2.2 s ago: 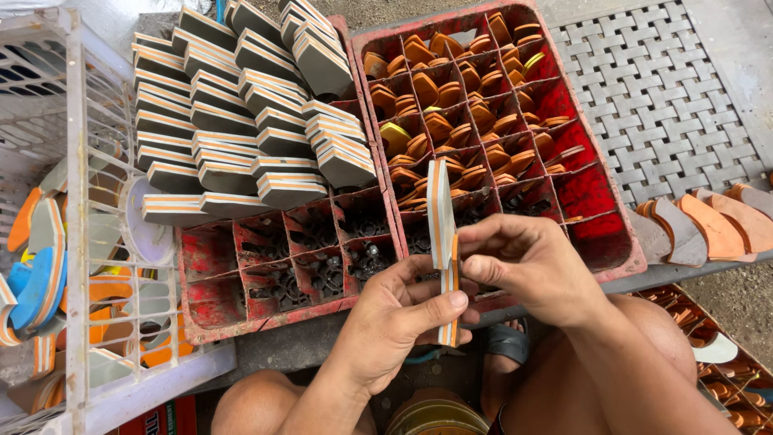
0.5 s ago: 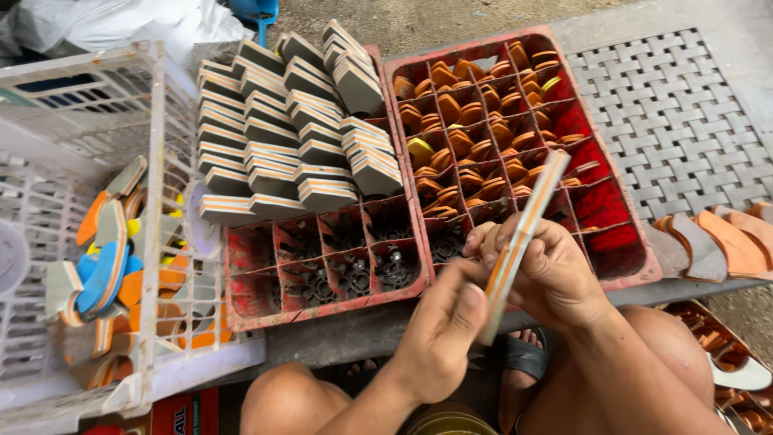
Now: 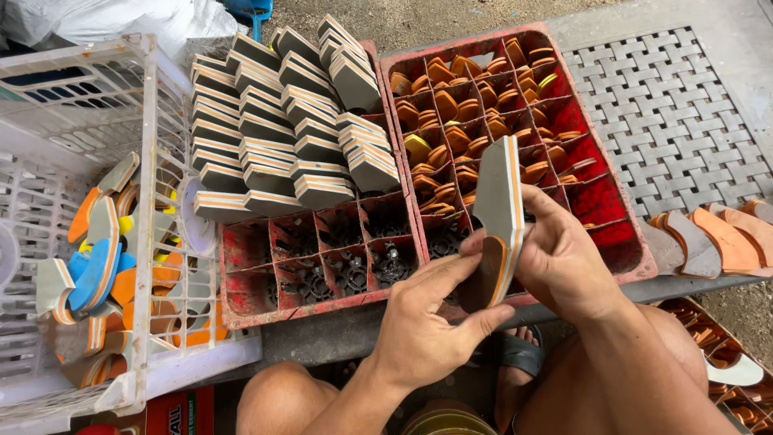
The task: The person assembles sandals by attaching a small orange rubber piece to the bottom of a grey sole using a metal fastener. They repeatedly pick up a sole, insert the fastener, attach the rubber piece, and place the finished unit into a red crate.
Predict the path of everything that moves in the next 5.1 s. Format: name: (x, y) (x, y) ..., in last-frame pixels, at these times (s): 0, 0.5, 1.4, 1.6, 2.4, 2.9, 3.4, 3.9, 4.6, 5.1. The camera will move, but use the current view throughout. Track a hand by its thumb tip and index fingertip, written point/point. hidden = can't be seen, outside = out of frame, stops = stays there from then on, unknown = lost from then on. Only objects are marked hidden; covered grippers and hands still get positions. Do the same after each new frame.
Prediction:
grey layered foam cutout with brown end: (499, 224) (498, 228) (505, 222) (493, 216) (496, 255) (496, 256) (473, 257) (466, 239) (451, 238) (747, 122)
left hand: (505, 312)/(486, 254) (501, 309)/(480, 247) (487, 289)/(458, 306) (490, 280)/(456, 302) (486, 291)/(487, 277) (488, 295)/(486, 291) (482, 300)/(498, 294) (477, 282)/(471, 290) (465, 288)/(463, 285) (544, 221)/(535, 199)
right hand: (516, 248)/(492, 192) (509, 269)/(492, 205) (514, 231)/(498, 216) (496, 234)/(487, 207) (484, 267)/(473, 238) (489, 265)/(477, 244) (492, 263)/(476, 236) (486, 251)/(484, 240) (469, 266)/(465, 251) outside/(732, 132)

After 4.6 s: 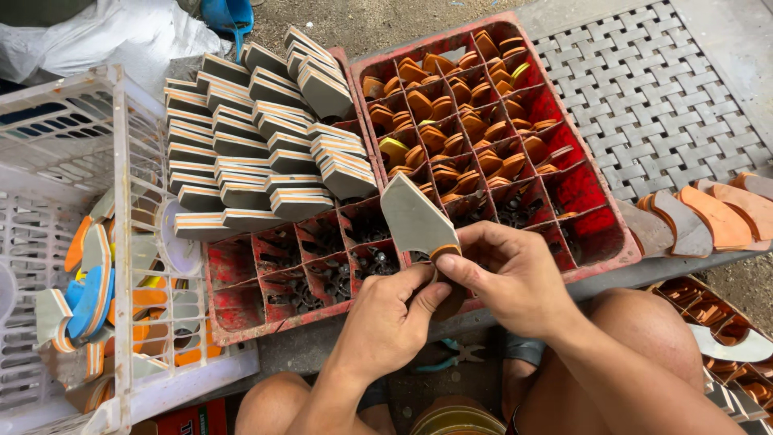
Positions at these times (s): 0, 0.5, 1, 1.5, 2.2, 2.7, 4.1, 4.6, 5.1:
grey layered foam cutout with brown end: (429, 236) (715, 96) (727, 107) (691, 110) (475, 204) (469, 219) (457, 219) (454, 224) (482, 219)
small brown and orange rubber piece: hidden hidden (585, 216) (591, 190) (463, 225) (428, 264) (438, 254) (444, 261) (451, 259)
left hand: (443, 286)/(443, 282) (517, 212)/(509, 191) (566, 220)/(563, 209) (572, 159)/(551, 158) (470, 256)/(452, 223) (434, 284)/(419, 256) (444, 282)/(434, 249) (447, 281)/(445, 253) (432, 268)/(436, 253)
right hand: (448, 263)/(445, 247) (747, 101)/(702, 108) (758, 104)/(710, 97) (643, 148)/(667, 110) (476, 226)/(456, 203) (457, 239)/(445, 213) (442, 244)/(443, 222) (445, 245)/(446, 222) (459, 243)/(458, 214)

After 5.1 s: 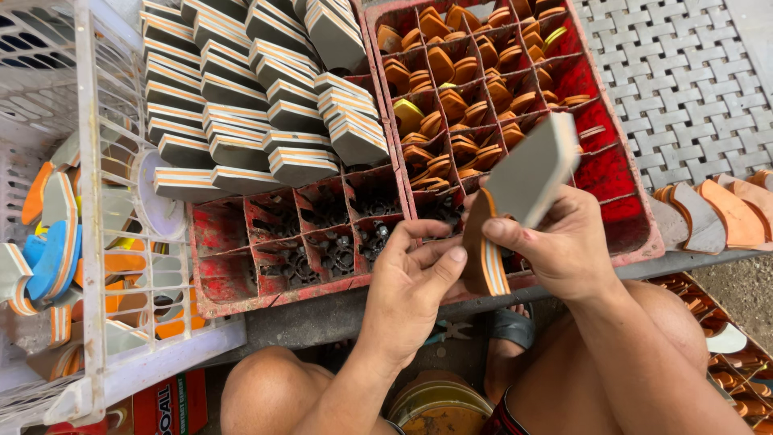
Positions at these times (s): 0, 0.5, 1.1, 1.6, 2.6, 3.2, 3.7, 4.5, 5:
grey layered foam cutout with brown end: (517, 199) (533, 182) (486, 196) (492, 193) (450, 212) (471, 187) (483, 189) (570, 234) (539, 279)
small brown and orange rubber piece: (477, 242) (476, 231) (477, 251) (482, 244) (434, 241) (464, 245) (474, 249) (521, 290) (495, 316)
left hand: (458, 251)/(459, 234) (488, 265)/(476, 248) (507, 295)/(488, 235) (503, 289)/(477, 229) (455, 270)/(468, 233) (491, 293)/(476, 232) (493, 274)/(462, 224) (545, 340)/(491, 303) (452, 250)/(510, 278)
right hand: (489, 225)/(489, 192) (515, 215)/(499, 198) (520, 231)/(515, 188) (505, 228)/(509, 222) (475, 294)/(469, 249) (507, 267)/(504, 237) (480, 242)/(478, 206) (603, 178)/(547, 229) (625, 256)/(505, 274)

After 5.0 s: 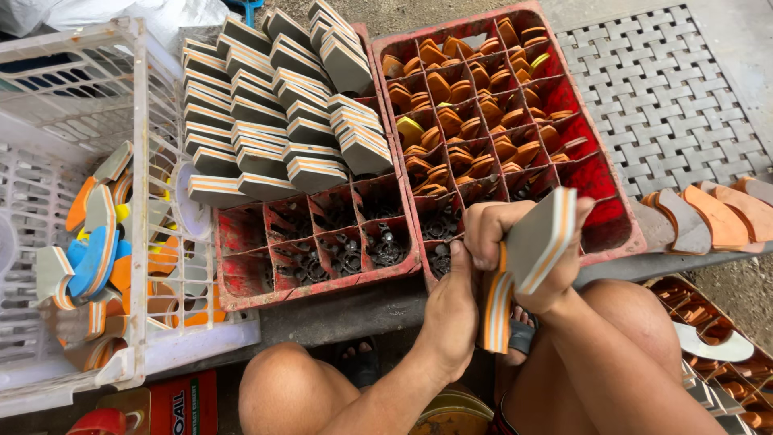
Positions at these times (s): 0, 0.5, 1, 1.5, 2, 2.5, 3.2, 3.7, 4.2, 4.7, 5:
grey layered foam cutout with brown end: (525, 263) (480, 298) (489, 293) (10, 246) (59, 298) stops
small brown and orange rubber piece: (489, 300) (466, 318) (465, 320) outside (53, 333) stops
grey layered foam cutout with orange stripe: hidden hidden hidden hidden hidden hidden (380, 125) (383, 109) (371, 139) (384, 144) (436, 96)
small stack of grey foam cutouts: (360, 137) (360, 137) (360, 137) (360, 137) (360, 137) (360, 137) (360, 137) (363, 92) (353, 128) (356, 127) (364, 128)
left hand: (452, 248)/(506, 274) (452, 265)/(492, 285) (451, 260)/(482, 282) (140, 244)/(166, 261) outside (344, 236)/(315, 233) (433, 334)/(401, 330) (374, 282)/(345, 284) (329, 166)/(325, 154) (350, 107)/(351, 96) (363, 127)/(360, 127)
right hand: (588, 231)/(498, 263) (538, 260)/(470, 275) (551, 242)/(468, 278) (580, 171)/(582, 187) (573, 186)/(579, 196) (494, 185)/(510, 184) (357, 147)/(412, 146) (367, 116)/(416, 102) (365, 143)/(389, 114) (371, 160)/(394, 123) (438, 104)/(458, 56)

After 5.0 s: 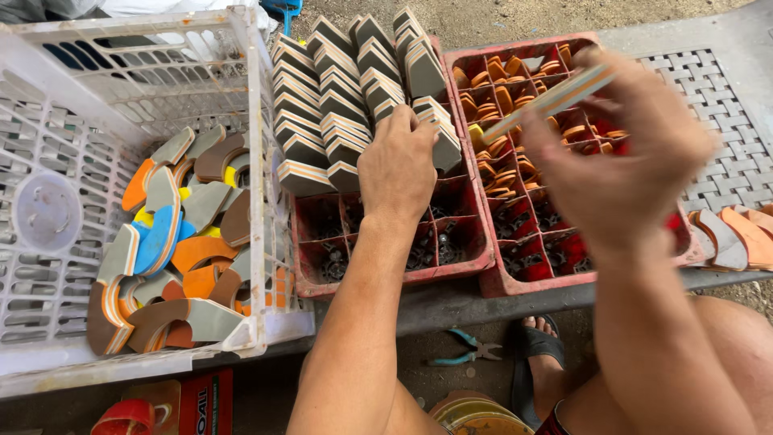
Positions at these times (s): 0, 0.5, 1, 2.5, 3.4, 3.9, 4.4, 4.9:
grey layered foam cutout with orange stripe: (546, 105) (652, 122) (661, 151) (464, 160) (486, 181) (503, 182) (502, 190) (560, 166)
small orange rubber piece: hidden hidden hidden (629, 160) (650, 134) (523, 194) (510, 225) (524, 187)
small stack of grey foam cutouts: (435, 135) (436, 134) (458, 117) stops
left hand: (434, 134)/(428, 134) (432, 144)/(423, 122) (561, 210)/(543, 178) (475, 180)/(474, 173) (499, 193)/(500, 198) (518, 196)/(516, 200) (508, 207)/(509, 205) (537, 206)/(523, 175)
right hand: (546, 113)/(580, 70) (657, 119)/(699, 66) (659, 154)/(687, 101) (628, 151)/(626, 144) (670, 120)/(671, 105) (556, 199)/(546, 173) (528, 188)/(512, 176) (538, 202)/(526, 178)

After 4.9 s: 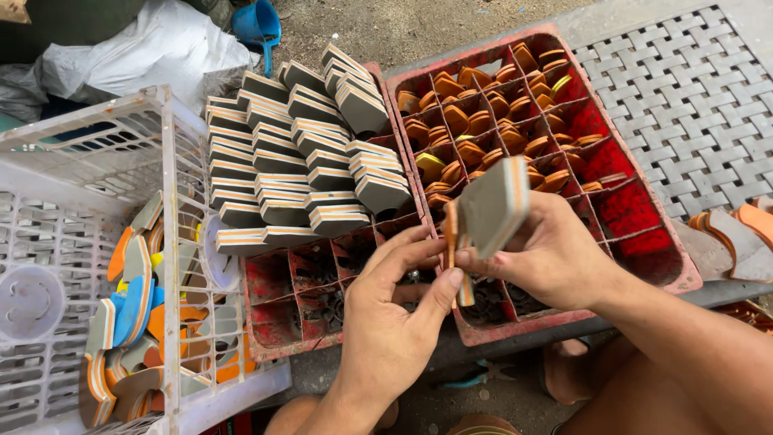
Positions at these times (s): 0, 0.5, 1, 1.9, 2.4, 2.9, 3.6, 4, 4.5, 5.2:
grey layered foam cutout with orange stripe: (483, 224) (509, 216) (501, 216) (469, 218) (442, 209) (448, 213) (524, 245) (514, 241) (498, 220) (538, 281)
small orange rubber piece: (451, 248) (452, 254) (454, 251) (458, 256) (447, 265) (447, 261) (461, 264) (460, 265) (469, 258) (502, 340)
left hand: (459, 272)/(447, 236) (463, 279)/(445, 242) (466, 278)/(450, 242) (471, 271)/(456, 247) (455, 263)/(439, 243) (459, 269)/(441, 243) (475, 290)/(456, 252) (475, 292)/(460, 259) (460, 269)/(473, 269) (490, 337)/(513, 360)
right hand: (467, 262)/(458, 233) (470, 250)/(465, 216) (465, 247)/(462, 219) (462, 248)/(455, 223) (462, 327)/(439, 209) (468, 340)/(436, 214) (466, 267)/(456, 240) (459, 266)/(459, 249) (474, 254)/(476, 229) (529, 329)/(503, 292)

